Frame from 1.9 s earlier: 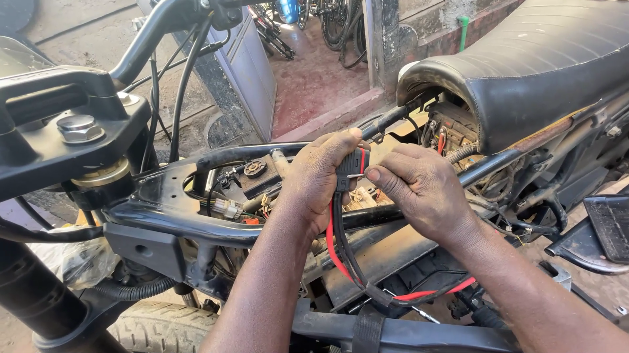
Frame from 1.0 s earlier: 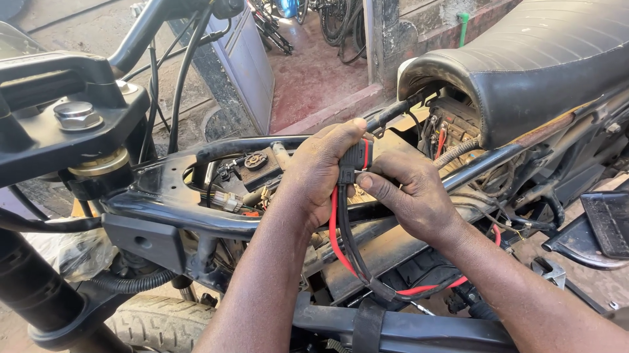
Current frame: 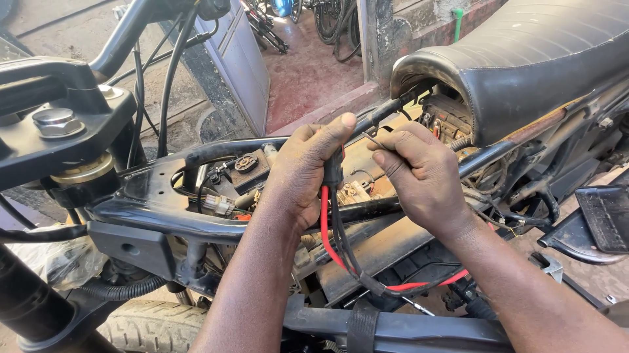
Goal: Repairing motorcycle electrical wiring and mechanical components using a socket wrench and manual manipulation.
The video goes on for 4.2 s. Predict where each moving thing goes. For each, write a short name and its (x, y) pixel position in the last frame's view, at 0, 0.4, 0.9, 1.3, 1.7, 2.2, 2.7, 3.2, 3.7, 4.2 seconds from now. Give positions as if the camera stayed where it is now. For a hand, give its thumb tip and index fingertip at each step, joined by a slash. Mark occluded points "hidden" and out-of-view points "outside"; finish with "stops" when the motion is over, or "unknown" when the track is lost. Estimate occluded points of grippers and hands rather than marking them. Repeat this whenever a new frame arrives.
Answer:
black plug with red and black cable: (333, 173) (341, 181) (359, 167) (347, 163) (350, 166) (350, 166) (352, 172) (343, 164) (350, 169) (352, 180)
small thin screwdriver: (376, 143) (371, 168) (368, 161) (366, 155) (365, 157) (364, 160) (363, 165) (361, 166) (361, 162) (363, 173)
left hand: (352, 118)/(342, 135) (372, 125)/(345, 145) (365, 137)/(356, 134) (357, 130)/(336, 135) (356, 134)/(336, 137) (359, 134)/(339, 138) (364, 141)/(346, 142) (350, 129)/(335, 134) (359, 137)/(341, 140) (373, 147)/(354, 145)
right hand: (374, 153)/(366, 149) (350, 191)/(354, 178) (367, 154)/(365, 161) (370, 153)/(369, 167) (376, 150)/(377, 165) (374, 148)/(384, 173) (373, 153)/(389, 179) (370, 162)/(378, 182) (371, 155)/(382, 175) (371, 158)/(389, 182)

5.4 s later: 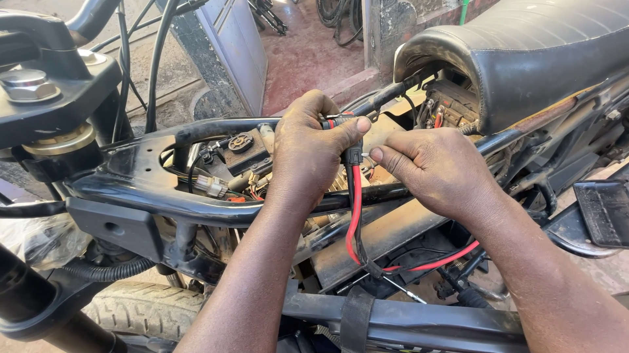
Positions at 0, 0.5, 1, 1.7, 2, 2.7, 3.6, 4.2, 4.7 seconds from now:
black plug with red and black cable: (353, 155) (350, 160) (351, 159) (347, 152) (359, 157) (370, 162) (350, 155) (346, 165) (323, 157)
small thin screwdriver: (366, 154) (368, 156) (370, 159) (397, 166) (388, 152) (389, 171) (387, 164) (382, 163) (370, 173)
left hand: (366, 123)/(345, 124) (373, 125)/(350, 122) (365, 121)/(346, 122) (358, 112)/(338, 116) (383, 119)/(360, 121) (381, 117)/(358, 120) (367, 95)/(349, 121) (360, 122)/(337, 126) (336, 106)/(309, 115)
right hand: (378, 143)/(390, 171) (368, 144)/(390, 175) (354, 166)/(386, 176) (374, 153)/(376, 162) (373, 142)/(361, 139) (370, 160)/(354, 145) (364, 173)/(350, 176) (349, 175)/(343, 183) (340, 198)/(328, 194)

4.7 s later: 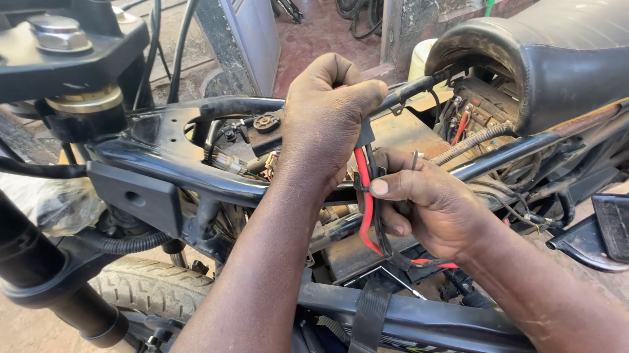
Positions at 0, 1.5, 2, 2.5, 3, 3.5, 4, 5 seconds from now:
black plug with red and black cable: (364, 145) (413, 102) (407, 110) (459, 111) (475, 121) (480, 141) (438, 123) (394, 98)
left hand: (383, 92)/(354, 99) (446, 72)/(400, 54) (427, 59)/(405, 80) (479, 96)/(450, 103) (513, 160)/(463, 101) (521, 187)/(479, 107) (464, 161)/(438, 107) (436, 99)/(395, 90)
right hand: (379, 191)/(364, 185) (405, 245)/(401, 212) (434, 231)/(429, 209) (463, 240)/(487, 197) (484, 231)/(483, 219) (476, 225)/(448, 208) (427, 236)/(439, 247) (424, 252)/(411, 225)

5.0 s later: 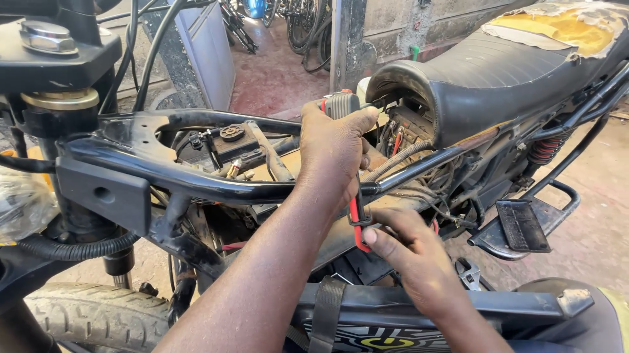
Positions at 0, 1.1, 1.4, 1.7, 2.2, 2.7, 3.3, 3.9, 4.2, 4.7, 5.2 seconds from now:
black plug with red and black cable: (344, 110) (372, 128) (363, 130) (362, 131) (367, 142) (369, 135) (364, 125) (390, 126) (378, 133) (359, 148) (358, 150)
small thin screwdriver: hidden (387, 224) (383, 239) (388, 239) (386, 256) (398, 264) (399, 259) hidden hidden hidden hidden
left hand: (374, 110)/(344, 104) (364, 162)/(369, 129) (351, 164)/(362, 121) (354, 166)/(361, 125) (354, 176)/(368, 129) (353, 169)/(357, 120) (396, 133)/(370, 115) (419, 144)/(420, 122) (404, 125)/(409, 126) (376, 108)/(366, 129) (375, 108)/(368, 133)
right hand: (372, 231)/(361, 214) (380, 226)/(391, 230) (376, 235)/(395, 246) (378, 238)/(397, 248) (373, 245)/(398, 255) (381, 249)/(376, 234) (374, 250)/(383, 241) (423, 246)/(399, 262) (416, 252)/(386, 260) (416, 249)/(385, 252) (422, 254)/(392, 260)

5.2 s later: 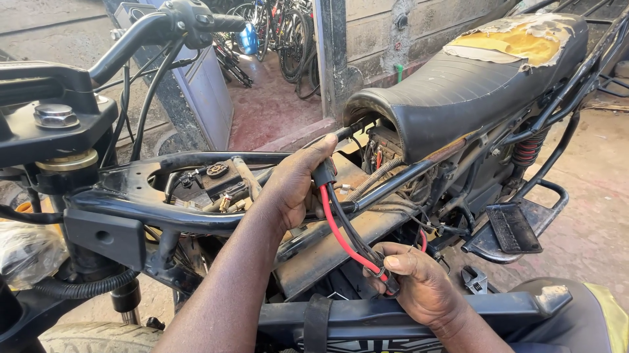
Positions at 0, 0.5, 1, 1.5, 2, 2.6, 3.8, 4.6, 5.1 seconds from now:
black plug with red and black cable: (323, 175) (333, 186) (326, 179) (335, 188) (338, 191) (321, 177) (328, 180) stops
small thin screwdriver: hidden hidden hidden (380, 263) (377, 235) (368, 212) (351, 212) (364, 199) (366, 210)
left hand: (332, 138)/(331, 159) (345, 149)/(344, 174) (337, 153)/(346, 153) (336, 184)/(354, 166) (353, 177)/(352, 159) (319, 160)/(323, 156) (322, 163)/(323, 162) (335, 171)/(330, 168) (335, 166)/(331, 166)
right hand: (391, 264)/(367, 272) (386, 286)/(372, 286) (372, 275)/(369, 269) (379, 279)/(364, 256) (373, 250)/(362, 223) (379, 232)/(369, 206) (355, 226)/(351, 200) (369, 209)/(348, 195) (377, 218)/(361, 204)

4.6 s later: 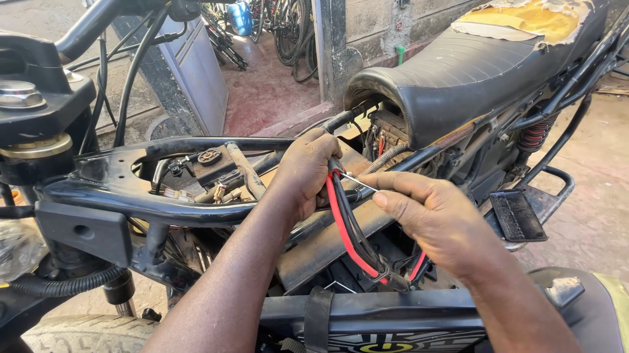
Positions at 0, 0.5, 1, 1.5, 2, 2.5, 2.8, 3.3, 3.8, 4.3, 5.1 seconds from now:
black plug with red and black cable: (334, 171) (332, 170) (336, 170) (341, 187) (338, 183) (338, 175) (339, 175) (342, 175) (347, 193) (342, 190) (351, 221)
small thin screwdriver: (369, 187) (371, 199) (363, 197) (382, 202) (390, 219) (387, 218) (385, 218) (374, 214) (384, 214) (382, 214) (385, 236)
left hand: (336, 156)/(331, 153) (337, 151)/(332, 151) (339, 156)/(335, 153) (354, 170)/(359, 174) (351, 160)/(350, 163) (346, 155)/(343, 158) (348, 156)/(342, 158) (345, 158)/(344, 157) (358, 174)/(354, 174) (355, 170)/(355, 174) (377, 203)/(374, 210)
right hand: (374, 198)/(351, 183) (383, 208)/(365, 192) (373, 210)/(358, 191) (403, 205)/(375, 204) (394, 235)/(371, 212) (383, 231)/(371, 203) (383, 231)/(370, 204) (374, 227)/(364, 198) (385, 227)/(361, 206) (392, 229)/(365, 205) (394, 249)/(368, 234)

